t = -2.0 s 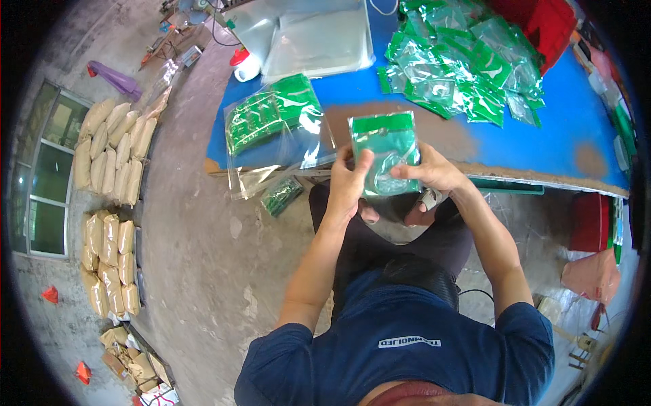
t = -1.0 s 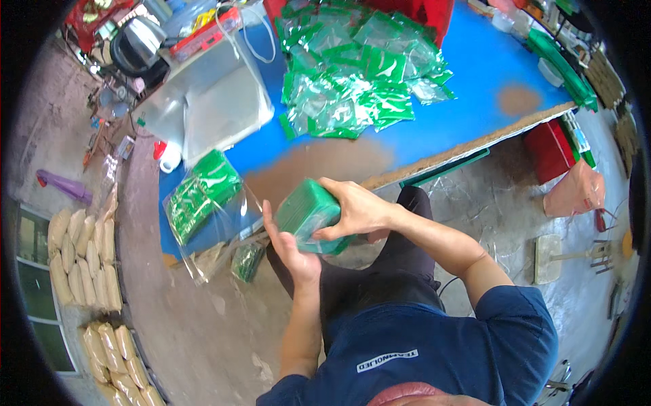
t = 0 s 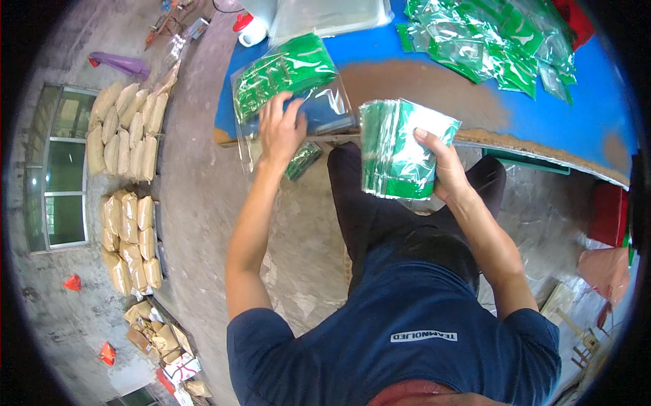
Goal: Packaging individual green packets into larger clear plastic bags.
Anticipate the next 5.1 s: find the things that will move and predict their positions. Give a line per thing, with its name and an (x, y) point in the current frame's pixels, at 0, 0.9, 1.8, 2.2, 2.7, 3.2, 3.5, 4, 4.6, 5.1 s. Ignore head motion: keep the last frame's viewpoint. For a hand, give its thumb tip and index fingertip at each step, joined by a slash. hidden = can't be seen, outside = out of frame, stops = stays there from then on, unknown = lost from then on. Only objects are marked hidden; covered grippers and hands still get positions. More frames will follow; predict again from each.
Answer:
stack of green packets: (405, 149) (415, 98) (333, 99) (338, 84) hidden hidden hidden hidden hidden hidden
clear plastic bag of green packets: (290, 93) (313, 103) (322, 104) (330, 102) (339, 96) (347, 96) (345, 100) (363, 95) (344, 100) (356, 98)
left hand: (300, 116)/(303, 101) (327, 79)/(320, 77) (326, 56)/(320, 56) (277, 89)/(294, 77) (319, 89)/(308, 70) (331, 109)/(310, 72) (304, 101)/(290, 75) (330, 86)/(321, 66) (311, 95)/(302, 51) (361, 99)/(357, 58)
right hand: (418, 131)/(406, 126) (409, 79)/(402, 81) (363, 66)/(316, 80) (351, 63)/(333, 71) (359, 72)/(374, 79) (365, 55)/(370, 66) (371, 45)/(386, 67) (363, 96)/(369, 95) (342, 121)/(339, 115) (452, 36)/(468, 13)

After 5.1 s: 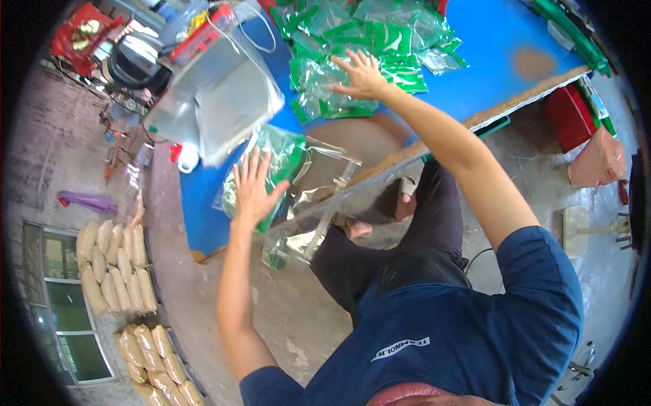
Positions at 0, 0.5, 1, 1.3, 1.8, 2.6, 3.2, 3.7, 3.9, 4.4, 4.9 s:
clear plastic bag of green packets: (283, 185) (234, 200) (231, 206) stops
stack of green packets: hidden hidden hidden hidden (322, 196) (327, 192) (312, 211) (341, 210) (332, 215) (310, 230) (318, 225)
heap of loose green packets: (361, 56) (353, 76) (355, 91) (347, 95) stops
left hand: (285, 184)/(266, 152) (236, 206)/(230, 182) (399, 203)/(404, 207) (388, 219)/(391, 218) (336, 203)/(333, 199) (338, 206)/(338, 199) (323, 224)/(324, 215) (349, 223)/(348, 209) (339, 228)/(341, 216) (316, 248)/(314, 232) (329, 238)/(315, 219)
right hand: (330, 86)/(334, 55) (368, 112)/(375, 77) (402, 130)/(400, 111) (416, 144)/(413, 132) (323, 133)/(327, 116) (356, 153)/(344, 139) (335, 201)/(322, 194) (353, 165)/(346, 145) (360, 169)/(348, 152) (422, 202)/(422, 204) (356, 171)/(338, 149)

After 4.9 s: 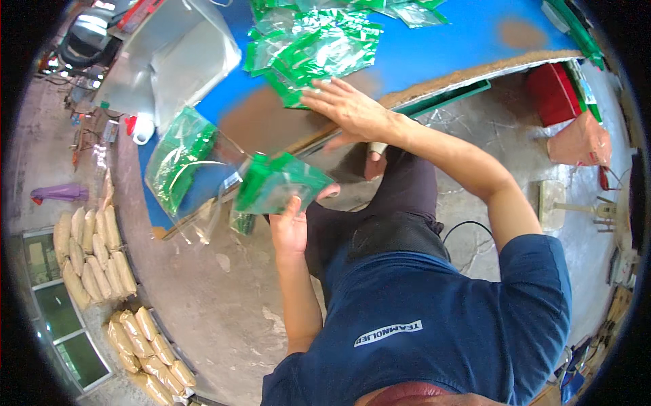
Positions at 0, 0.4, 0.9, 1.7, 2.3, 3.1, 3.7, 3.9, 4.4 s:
stack of green packets: (282, 185) (317, 224) (315, 191) (284, 191) (284, 184) (295, 172) (285, 168) (289, 166) (280, 166)
left hand: (294, 199)/(279, 178) (302, 206)/(304, 194) (314, 207)/(311, 196) (294, 208)/(292, 187) (293, 203)/(289, 180) (300, 192)/(297, 173) (298, 190)/(298, 172) (302, 187)/(303, 169) (289, 189)/(286, 170)
right hand: (324, 125)/(304, 101) (321, 127)/(313, 122) (317, 148)/(313, 156) (322, 149)/(294, 114) (309, 88)/(301, 73) (331, 108)/(320, 92) (314, 142)/(301, 134) (322, 75)/(332, 46) (284, 85)/(283, 81)

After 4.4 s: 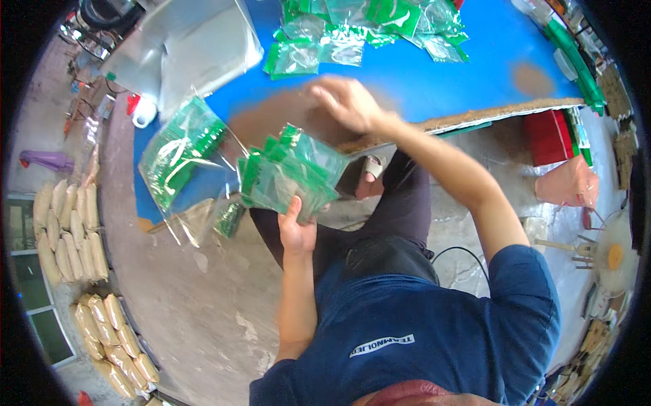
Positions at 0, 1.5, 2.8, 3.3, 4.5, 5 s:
stack of green packets: (290, 175) (271, 202) (309, 191) (293, 184) (305, 196) (320, 187)
heap of loose green packets: (366, 27) (366, 27) outside outside (361, 6) (363, 3)
left hand: (297, 200)/(294, 179) (278, 233)/(279, 206) (309, 223)/(306, 197) (295, 218)/(293, 191) (307, 232)/(303, 203) (321, 218)/(319, 192)
right hand: (313, 94)/(309, 89) (311, 116)/(314, 102) (389, 13)/outside (379, 32)/(398, 8) (421, 33)/(401, 4) (412, 23)/(396, 3)

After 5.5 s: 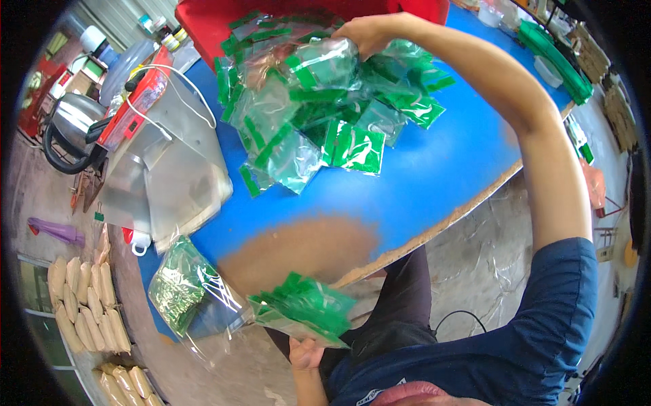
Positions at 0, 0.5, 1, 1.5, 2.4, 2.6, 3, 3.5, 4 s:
stack of green packets: (303, 310) (299, 307) (292, 307) (290, 326) (301, 308) (297, 311) (290, 307) stops
heap of loose green packets: (320, 96) (323, 133) (334, 161) (362, 171) stops
left hand: (310, 341)/(303, 312) (305, 339)/(299, 311) (298, 338)/(294, 312) (302, 351)/(290, 325) (294, 335)/(300, 310) (307, 327)/(301, 304) (301, 330)/(293, 307) stops
right hand: (359, 59)/(334, 48) (398, 106)/(356, 92) (312, 161)/(333, 122) (379, 268)/(364, 261) (348, 308)/(320, 317) (320, 302)/(297, 292) (331, 299)/(317, 283) (328, 294)/(306, 290) (324, 265)/(312, 253)

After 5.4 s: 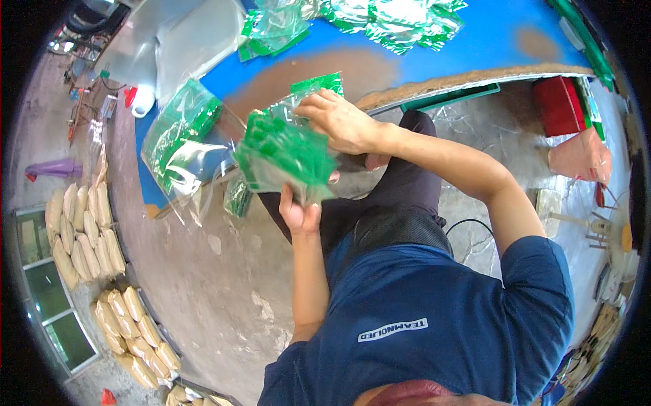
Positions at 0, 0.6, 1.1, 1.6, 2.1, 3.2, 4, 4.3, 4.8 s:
stack of green packets: (285, 157) (278, 161) (287, 154) (283, 176) (289, 153) (266, 77) (276, 84) (268, 118) (299, 166)
left hand: (279, 189)/(287, 164) (278, 183)/(278, 163) (288, 183)/(293, 161) (286, 203)/(292, 176) (304, 175)/(298, 151) (291, 104)/(248, 67) (302, 107)/(286, 82) (282, 146)/(263, 111) (236, 208)/(254, 153)
right hand: (311, 130)/(298, 112) (355, 104)/(351, 97) (313, 102)/(311, 99) (299, 83)/(295, 57) (293, 131)/(295, 85) (299, 112)/(290, 55) (304, 115)/(294, 67) (308, 93)/(314, 108) (317, 169)/(305, 133)

